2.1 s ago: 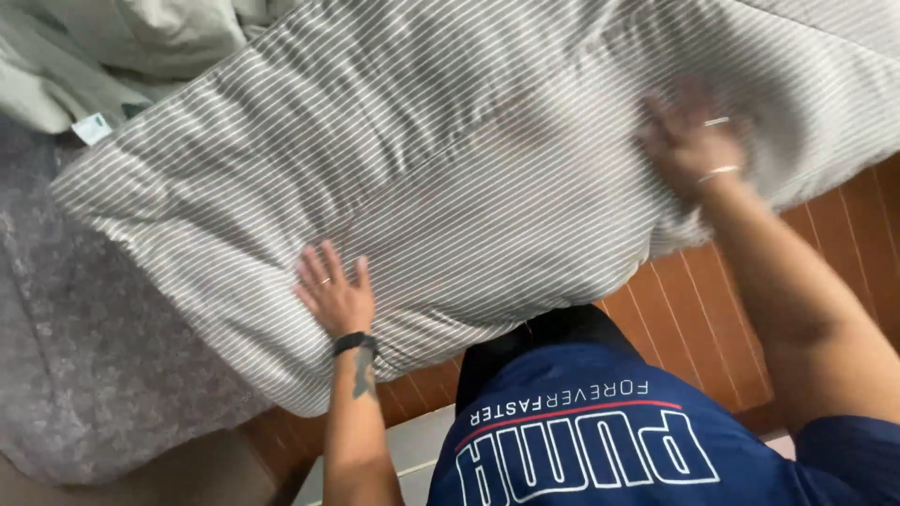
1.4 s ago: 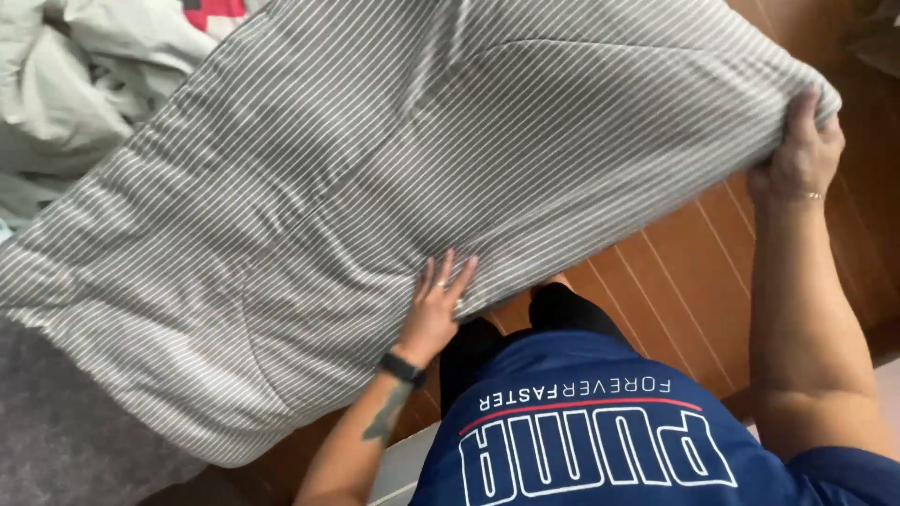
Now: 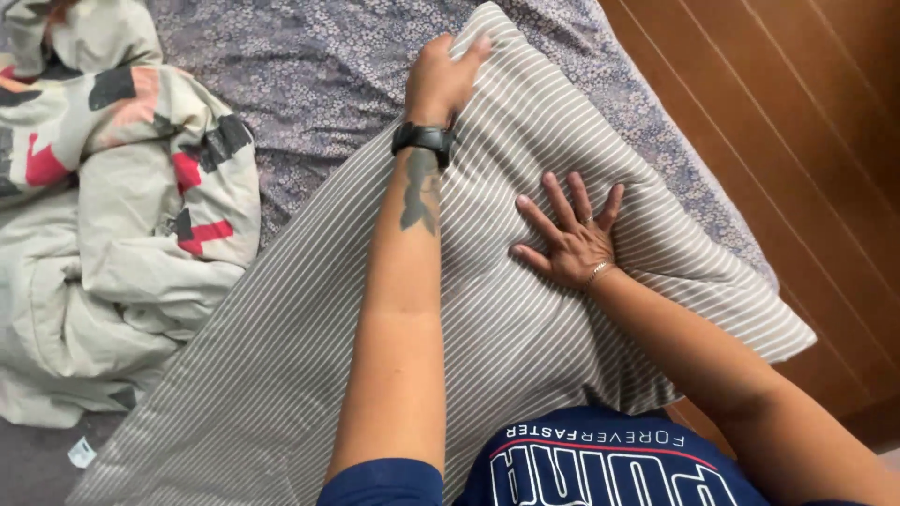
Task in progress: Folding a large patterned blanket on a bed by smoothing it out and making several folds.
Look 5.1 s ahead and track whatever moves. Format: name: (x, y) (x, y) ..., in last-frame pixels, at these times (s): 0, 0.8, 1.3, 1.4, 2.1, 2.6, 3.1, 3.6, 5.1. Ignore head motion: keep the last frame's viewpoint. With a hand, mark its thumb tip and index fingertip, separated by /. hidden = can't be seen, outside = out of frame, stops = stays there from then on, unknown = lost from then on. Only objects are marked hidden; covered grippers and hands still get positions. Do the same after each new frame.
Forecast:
grey and white striped blanket: (457, 344) (458, 330) (453, 335) (451, 333) (406, 326) (402, 325) (414, 325) stops
left hand: (488, 34)/(453, 31) (472, 39)/(465, 41) (472, 37)/(433, 33) (488, 45)/(451, 27) (532, 103)/(517, 55) (429, 452)/(392, 444) (438, 440)/(398, 435) (321, 503)/(287, 501) (273, 282)/(263, 271)
right hand: (515, 252)/(520, 195) (459, 122)/(470, 59) (646, 309)/(669, 255) (610, 252)/(635, 197) (683, 282)/(701, 241) (694, 272)/(716, 226) (509, 405)/(516, 347) (553, 403)/(565, 356) (456, 88)/(494, 69)

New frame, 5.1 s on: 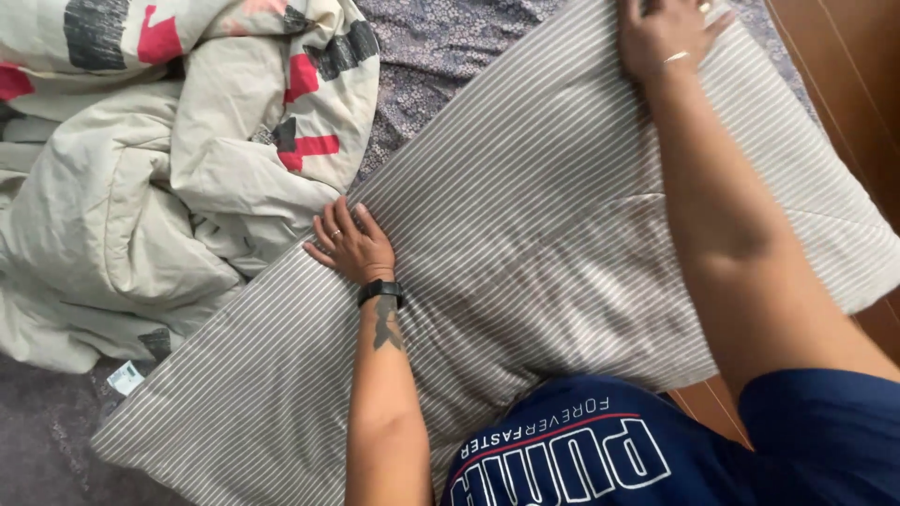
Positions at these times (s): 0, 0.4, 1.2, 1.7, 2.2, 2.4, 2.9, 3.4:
grey and white striped blanket: (499, 267) (499, 267) (499, 267) (499, 267) (499, 267) (452, 290) (442, 260) (473, 277)
left hand: (355, 209)/(340, 200) (458, 360)/(437, 337) (399, 436)/(358, 435) (466, 387)/(427, 382) (328, 495)/(289, 495) (323, 493)/(282, 504) (338, 476)/(302, 486) (325, 486)/(289, 494)
right hand: (592, 10)/(619, 2) (565, 271)/(550, 241) (695, 313)/(705, 264) (573, 358)/(593, 303) (582, 323)/(622, 285) (408, 380)/(417, 329) (206, 417)/(217, 386) (362, 328)/(352, 287)

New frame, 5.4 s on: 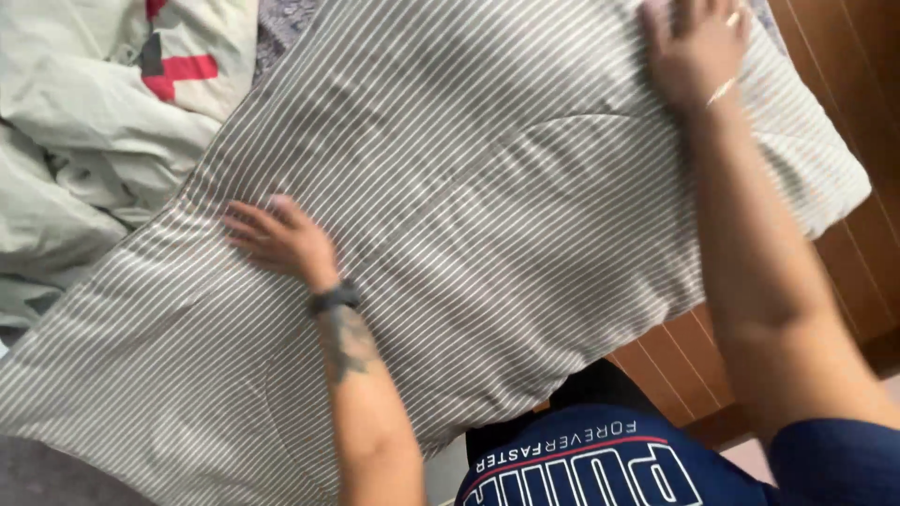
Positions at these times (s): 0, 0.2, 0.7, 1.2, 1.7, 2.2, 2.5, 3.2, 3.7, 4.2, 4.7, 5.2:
grey and white striped blanket: (422, 225) (422, 225) (422, 225) (422, 225) (398, 277) (359, 327) (339, 354) (397, 238) (424, 245) (320, 363) (235, 387) (203, 389)
left hand: (293, 195)/(247, 195) (477, 231)/(452, 202) (327, 372)/(286, 377) (343, 414)/(308, 400) (276, 467)/(237, 481) outside (275, 456)/(243, 453) (410, 280)/(358, 266) (441, 192)/(391, 162) (219, 375)/(275, 304) (137, 491)/(141, 452) (64, 447)/(69, 409)

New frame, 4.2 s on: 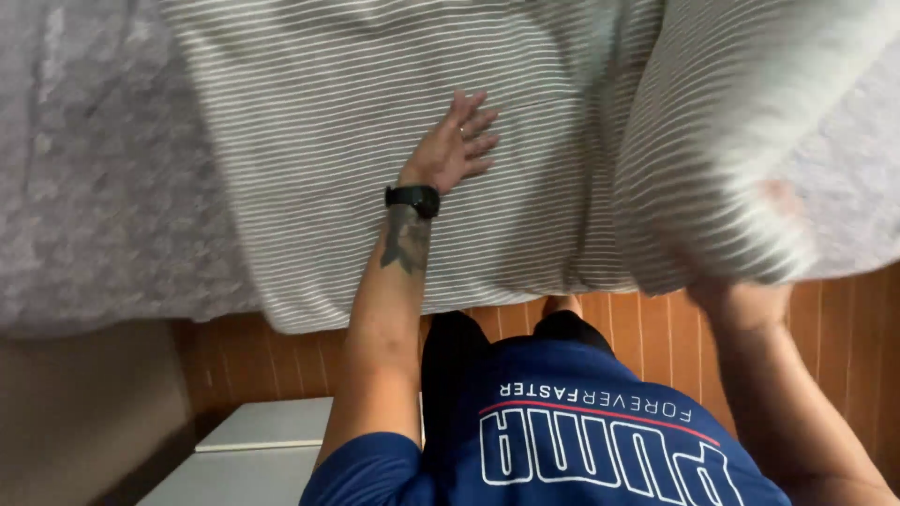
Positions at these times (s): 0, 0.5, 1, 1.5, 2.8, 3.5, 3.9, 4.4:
grey and white striped blanket: (534, 141) (389, 147) (385, 120) (357, 118) (357, 118) (377, 123) (541, 108) (811, 125)
left hand: (455, 95)/(483, 96) (242, 178)/(236, 161) (245, 78)/(231, 67) (249, 25)/outside (327, 267)/(288, 232) (276, 216)/(285, 223) (383, 248)/(395, 245) (656, 161)/(600, 142)
right hand: (677, 264)/(686, 222) (321, 334)/(296, 319) (440, 24)/outside (304, 26)/outside (396, 258)/(384, 215) (533, 173)/(546, 145) (729, 160)/(724, 136) outside

